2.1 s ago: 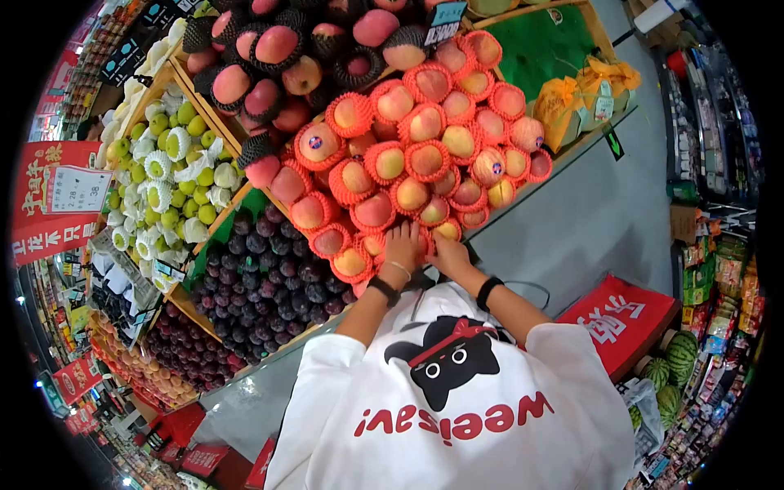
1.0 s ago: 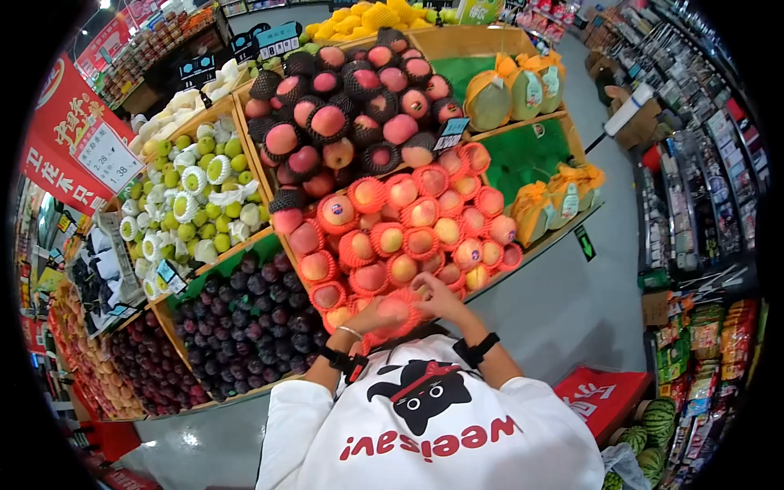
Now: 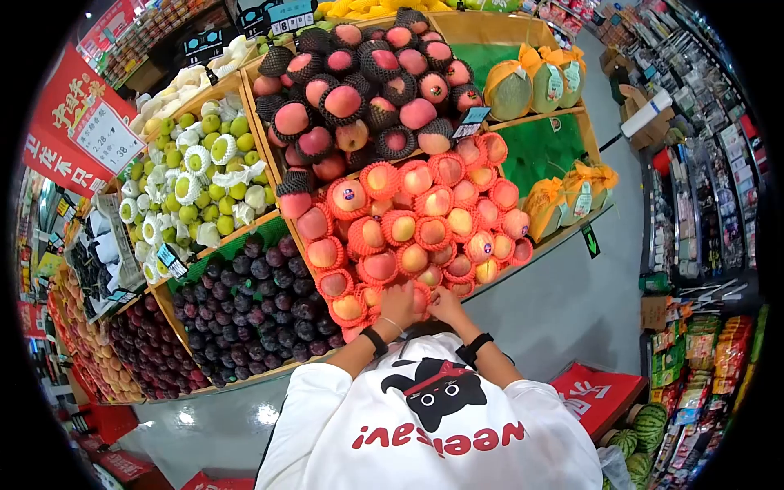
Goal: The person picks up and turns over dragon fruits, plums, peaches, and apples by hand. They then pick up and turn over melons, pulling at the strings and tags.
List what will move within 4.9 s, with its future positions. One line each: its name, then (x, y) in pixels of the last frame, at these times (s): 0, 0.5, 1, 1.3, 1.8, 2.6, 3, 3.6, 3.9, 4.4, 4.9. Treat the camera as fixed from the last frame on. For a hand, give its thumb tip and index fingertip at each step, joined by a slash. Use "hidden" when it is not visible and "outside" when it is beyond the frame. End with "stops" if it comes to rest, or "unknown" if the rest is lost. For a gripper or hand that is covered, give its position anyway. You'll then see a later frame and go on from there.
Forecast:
large pink-red apple: (295, 203) (295, 203) (295, 203) (295, 203) (295, 203) (295, 203) (293, 204) (309, 206) (346, 230) (340, 263) (394, 243)
black foam net sleeve: (294, 185) (294, 185) (294, 185) (294, 185) (294, 185) (294, 185) (288, 188) (289, 195) (323, 216) (317, 262) (334, 257)
left hand: (423, 314)/(411, 284) (415, 312)/(410, 288) (409, 306)/(408, 288) (410, 298)/(408, 281) (319, 239)/(298, 221) (319, 233)/(296, 216) (321, 230)/(295, 217) (327, 228)/(301, 216) (285, 225)/(311, 202) (297, 261)/(322, 244) (294, 251)/(322, 233)
right hand: (428, 306)/(432, 298) (426, 309)/(427, 308) (424, 297)/(427, 299) (423, 294)/(426, 290) (396, 223)/(394, 212) (341, 188)/(340, 177) (289, 210)/(282, 175) (304, 191)/(302, 175) (348, 219)/(336, 192) (328, 287)/(321, 234) (390, 269)/(375, 211)

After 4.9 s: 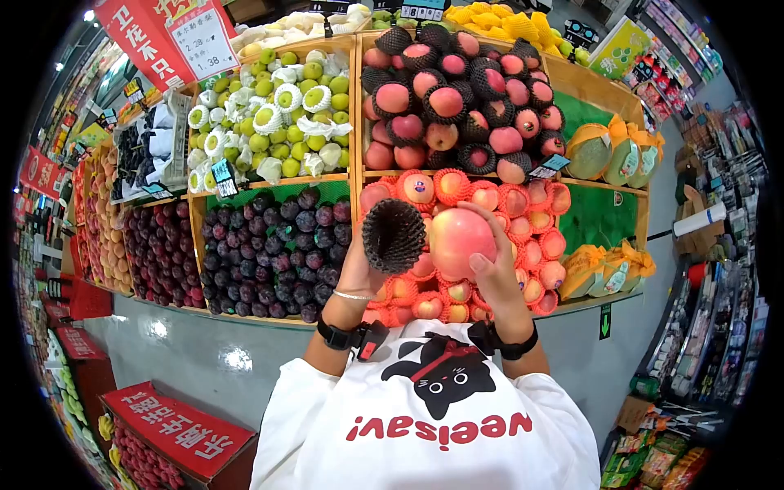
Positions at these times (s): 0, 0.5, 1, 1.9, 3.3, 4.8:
large pink-red apple: (462, 243) (425, 252) (422, 264) (425, 259) (393, 261) (380, 160)
black foam net sleeve: (393, 235) (401, 231) (402, 246) (401, 244) (405, 235) (381, 145)
left hand: (367, 213)/(398, 208) (388, 221)/(427, 220) (391, 228)/(426, 225) (386, 228)/(417, 218) (376, 240)/(406, 224) (376, 162)/(368, 151)
right hand: (463, 259)/(461, 207) (412, 278)/(437, 234) (421, 291)/(433, 249) (409, 290)/(454, 234) (408, 287)/(431, 237) (378, 160)/(386, 139)

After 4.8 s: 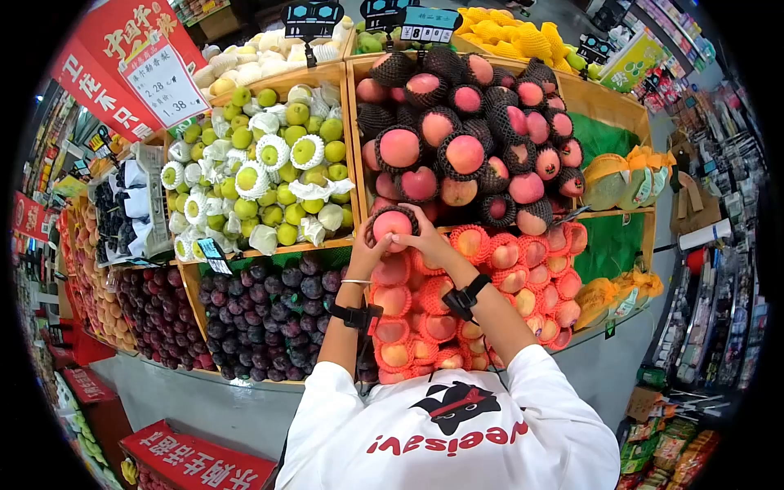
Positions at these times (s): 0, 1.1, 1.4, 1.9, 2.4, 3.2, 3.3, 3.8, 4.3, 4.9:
red apple in black foam net: (463, 154) (463, 154) (463, 154) (463, 154) (463, 154) (463, 154) (462, 156) (456, 182) (414, 334) (436, 366)
left hand: (389, 233)/(376, 215) (393, 232)/(373, 227) (395, 231)/(372, 225) (396, 228)/(361, 218) (410, 276)/(400, 250) (400, 261)/(383, 235) (400, 260)/(384, 235) (387, 281)/(362, 254) (377, 319)/(412, 305) (416, 360)/(436, 330)
right hand: (394, 239)/(398, 206) (400, 231)/(410, 211) (403, 229)/(412, 210) (517, 248)/(521, 242) (506, 268)/(507, 264) (475, 186)/(494, 155) (455, 178)/(479, 138) (450, 213)/(465, 164) (426, 381)/(422, 333) (441, 396)/(442, 358)

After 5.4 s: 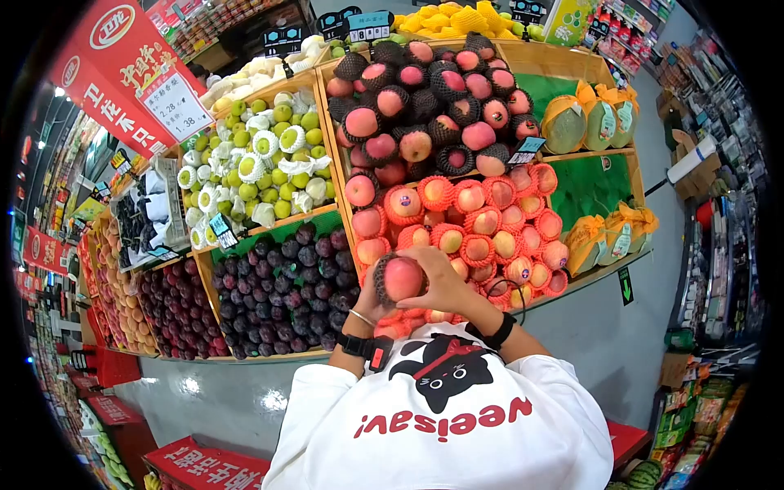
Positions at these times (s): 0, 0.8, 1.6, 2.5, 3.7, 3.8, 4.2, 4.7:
red apple in black foam net: (399, 278) (401, 188) (410, 172) stops
left hand: (378, 258)/(400, 254) (360, 230)/(375, 226) (362, 249)/(367, 244) (430, 299)/(432, 300) (554, 312)/(556, 311) (564, 301)/(566, 300) (593, 249)/(589, 231) (594, 241)/(592, 225)
right hand: (403, 306)/(401, 252) (388, 207)/(402, 164) (395, 179)/(420, 153) (442, 287)/(442, 276) (584, 319)/(584, 314) (589, 316)/(590, 311) (609, 268)/(609, 261) (606, 235)/(606, 221)

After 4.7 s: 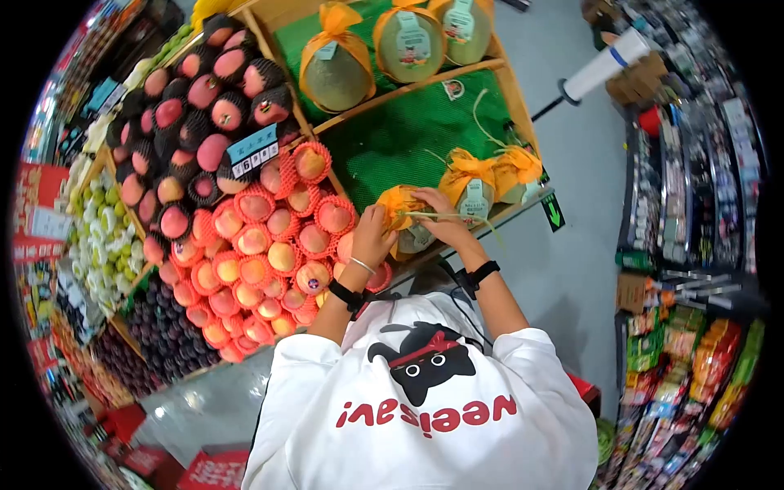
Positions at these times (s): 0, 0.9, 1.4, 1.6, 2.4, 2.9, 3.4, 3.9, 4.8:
left hand: (395, 231)/(386, 211) (375, 237)/(375, 239) (365, 248)/(374, 259) (363, 247)/(372, 257) (359, 232)/(366, 243) (356, 226)/(359, 240) (362, 225)/(361, 239) (386, 245)/(375, 243) (364, 242)/(355, 240)
right hand: (417, 216)/(415, 195) (422, 221)/(415, 205) (426, 210)/(426, 215) (426, 208)/(427, 217) (426, 196)/(425, 204) (423, 196)/(421, 200) (426, 205)/(425, 198) (423, 207)/(424, 197) (414, 233)/(416, 222)

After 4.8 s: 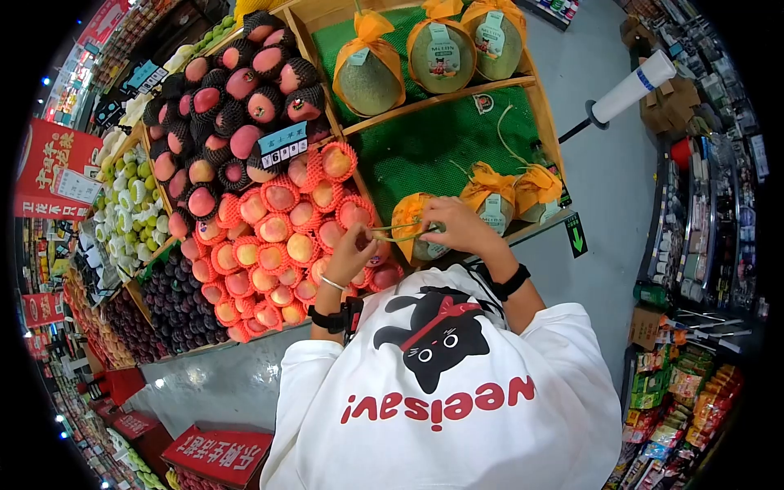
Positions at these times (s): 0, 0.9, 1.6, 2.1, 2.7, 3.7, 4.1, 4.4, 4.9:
left hand: (377, 242)/(369, 239) (388, 237)/(387, 226) (396, 239)/(394, 235) (396, 231)/(393, 217) (392, 252)/(396, 245) (422, 247)/(423, 240) (424, 251)/(419, 247) (433, 259)/(424, 253) (433, 259)/(420, 259)
right hand: (425, 239)/(429, 228) (428, 227)/(437, 226) (448, 217)/(454, 220) (457, 212)/(460, 213) (436, 254)/(439, 253) (429, 242)/(427, 238) (428, 243)/(429, 240) (434, 249)/(438, 247) (443, 249)/(449, 244)

